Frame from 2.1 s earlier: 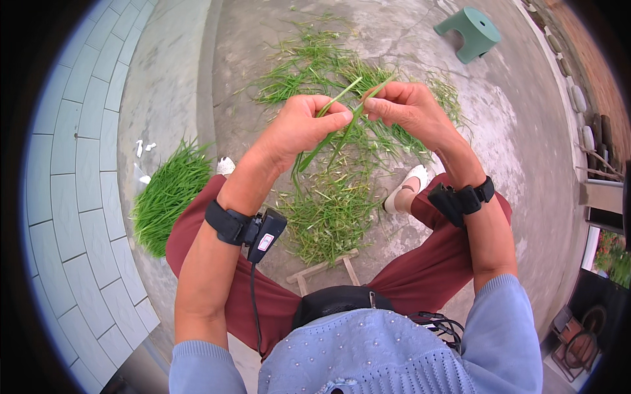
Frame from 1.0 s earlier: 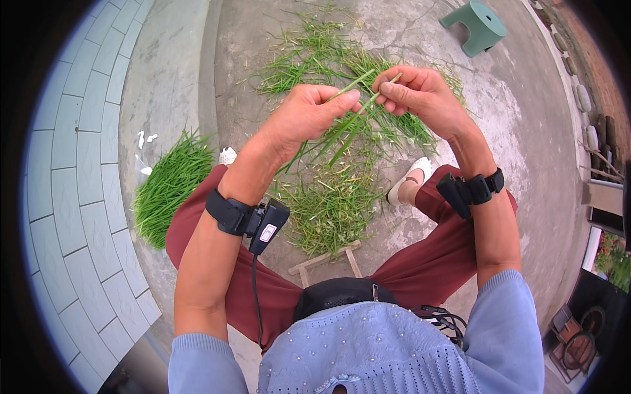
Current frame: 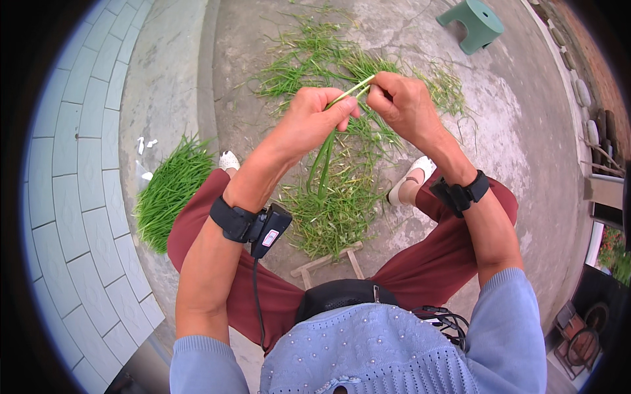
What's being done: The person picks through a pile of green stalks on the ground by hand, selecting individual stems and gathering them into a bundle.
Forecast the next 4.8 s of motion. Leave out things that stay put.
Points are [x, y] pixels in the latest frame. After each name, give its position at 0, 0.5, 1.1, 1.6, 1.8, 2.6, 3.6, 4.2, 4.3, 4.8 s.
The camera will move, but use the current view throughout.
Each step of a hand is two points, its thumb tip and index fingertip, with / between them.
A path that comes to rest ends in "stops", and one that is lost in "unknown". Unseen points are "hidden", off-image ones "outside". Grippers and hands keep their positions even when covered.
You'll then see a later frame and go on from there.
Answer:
bundle of green stalks: [331, 120] [286, 99] [254, 86] [266, 92] [265, 93] [246, 89] [211, 132] [221, 120] [230, 115] [308, 117]
thin green stalk: hidden hidden hidden hidden hidden hidden hidden [319, 51] [322, 48] [347, 110]
left hand: [357, 104]/[359, 120] [287, 57]/[301, 63] [224, 50]/[237, 50] [231, 51]/[242, 49] [229, 53]/[239, 51] [220, 54]/[233, 51] [200, 95]/[215, 93] [213, 75]/[225, 74] [224, 69]/[236, 70] [346, 98]/[350, 105]
right hand: [379, 93]/[384, 94] [371, 120]/[379, 128] [359, 130]/[356, 129] [330, 146]/[319, 136] [325, 151]/[317, 143] [338, 149]/[329, 151] [299, 129]/[295, 125] [321, 43]/[321, 46] [327, 38]/[326, 41] [356, 83]/[352, 82]

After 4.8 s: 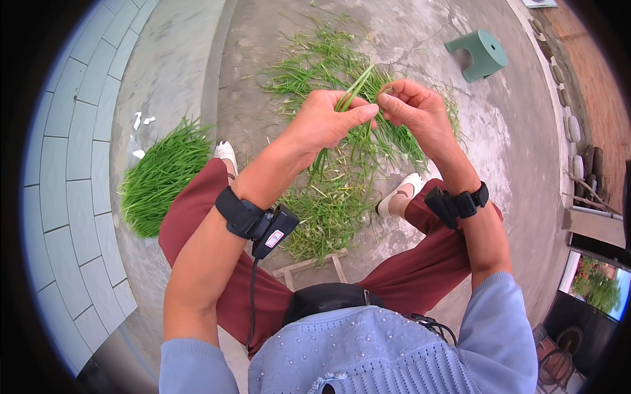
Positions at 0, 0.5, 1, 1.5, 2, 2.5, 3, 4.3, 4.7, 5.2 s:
bundle of green stalks: [333, 118] [346, 126] [338, 129] [326, 115] [314, 102] [325, 107] [337, 126] [223, 127] [232, 130] [223, 122]
thin green stalk: [371, 118] [367, 128] [358, 127] [341, 109] [324, 93] [333, 92] [352, 122] hidden hidden hidden
left hand: [375, 107]/[374, 115] [374, 126]/[370, 135] [376, 117]/[374, 128] [353, 89]/[359, 99] [330, 64]/[340, 72] [336, 70]/[344, 81] [368, 111]/[371, 123] [221, 76]/[234, 73] [227, 79]/[242, 75] [225, 84]/[240, 82]
right hand: [385, 95]/[379, 93] [393, 123]/[388, 115] [393, 114]/[401, 113] [400, 102]/[397, 107] [371, 139]/[364, 146] [366, 133]/[361, 150] [377, 97]/[374, 101] [307, 148]/[307, 146] [303, 175]/[306, 173] [302, 122]/[302, 120]

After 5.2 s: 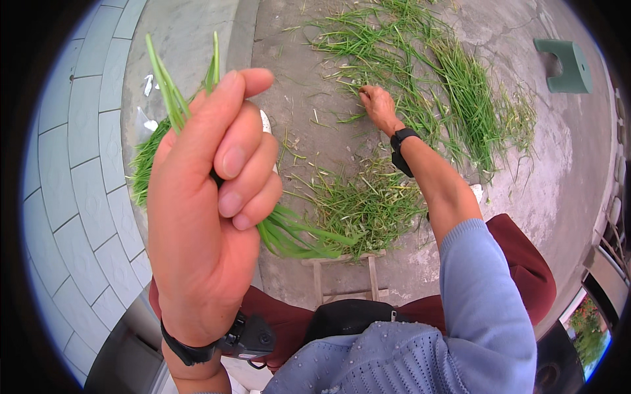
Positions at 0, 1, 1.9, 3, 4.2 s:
bundle of green stalks: [232, 187] [387, 138] [456, 183] [369, 118] [338, 104]
leafy green stalk: hidden [476, 57] [484, 210] [458, 140] [437, 116]
left hand: [228, 90]/[266, 80] [450, 39]/[453, 55] [526, 197]/[504, 186] [466, 26]/[445, 31] outside
right hand: [361, 95]/[362, 91] [532, 44]/[515, 35] [530, 160]/[516, 177] [432, 264]/[434, 258] [444, 188]/[425, 198]

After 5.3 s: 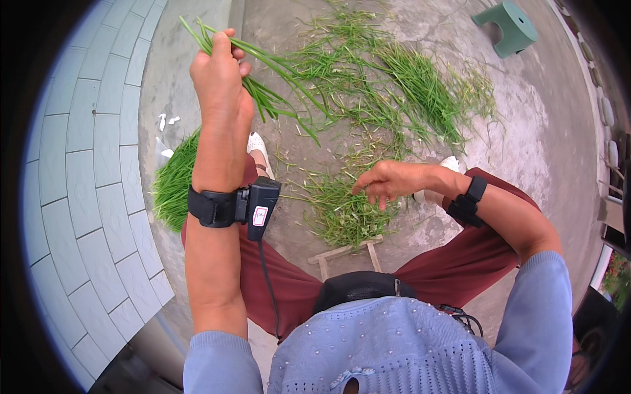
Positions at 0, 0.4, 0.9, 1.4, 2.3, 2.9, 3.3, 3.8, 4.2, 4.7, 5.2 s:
bundle of green stalks: [248, 83] [246, 103] [250, 104] [254, 105] [350, 98] [352, 103] [366, 106] [368, 109] [357, 105] [316, 85] [319, 86]
leafy green stalk: hidden hidden hidden [349, 76] [389, 112] [386, 121] [391, 122] [387, 139] [379, 141] [350, 107] [353, 106]
left hand: [225, 34]/[234, 34] [222, 52]/[230, 51] unknown
right hand: [377, 191]/[366, 197] [378, 143]/[382, 147] [342, 107]/[345, 105] [351, 74]/[350, 74] [405, 72]/[401, 74] [441, 102]/[432, 91] [402, 92]/[402, 101] [413, 73]/[425, 89] [440, 57]/[437, 72] [418, 88]/[421, 110] [383, 131]/[369, 128]

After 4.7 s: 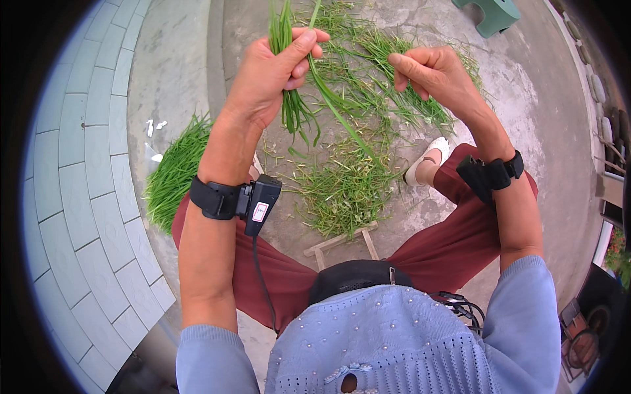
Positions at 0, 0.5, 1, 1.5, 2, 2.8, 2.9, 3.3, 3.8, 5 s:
bundle of green stalks: [288, 69] [290, 70] [274, 66] [256, 65] [248, 71] [243, 67] [245, 66] [226, 48] [195, 78] hidden
leafy green stalk: [323, 87] [327, 86] [317, 82] [270, 52] [261, 50] [254, 45] [256, 44] hidden hidden hidden
left hand: [315, 34]/[327, 38] [314, 27]/[326, 29] [285, 19]/[296, 15] [242, 11]/[256, 5] [216, 18]/[235, 9] [211, 21]/[228, 10] [212, 18]/[230, 7] [197, 21]/[209, 13] [155, 68]/[159, 60] [124, 188]/[125, 187]
right hand: [392, 62]/[397, 85] [360, 109]/[346, 108] [363, 106]/[345, 115] [371, 195]/[368, 198] [366, 172]/[370, 170] [364, 142]/[361, 128] [355, 132]/[353, 116] [364, 111]/[352, 110] [367, 126]/[356, 115] [371, 157]/[367, 153]

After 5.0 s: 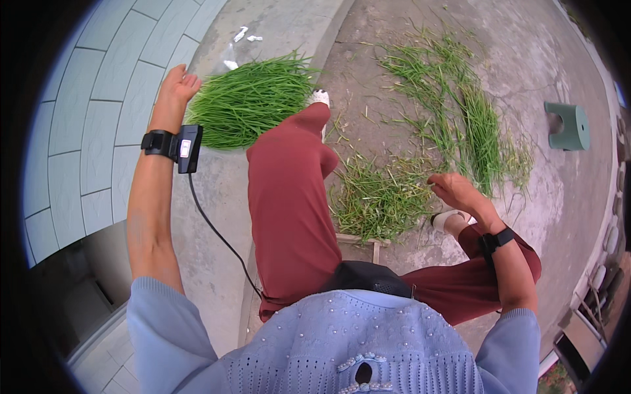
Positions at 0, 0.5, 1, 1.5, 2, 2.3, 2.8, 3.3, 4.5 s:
long green stalk: hidden hidden [418, 148] [460, 128] [490, 98] [468, 108] [484, 116] [481, 119] [469, 130]
left hand: [191, 67]/[190, 68] [411, 44]/[407, 54] [414, 40]/[424, 51] [428, 45]/[436, 52] [474, 78]/[476, 73] [479, 117]/[479, 108] [498, 123]/[496, 132] [499, 129]/[496, 139] [496, 135]/[488, 143]
right hand: [435, 188]/[433, 183] [439, 194]/[438, 200] [418, 150]/[422, 153] [480, 106]/[479, 112] [530, 112]/[524, 127] [526, 125]/[518, 139] [538, 134]/[534, 148] [517, 145]/[509, 133] [499, 140]/[505, 133]

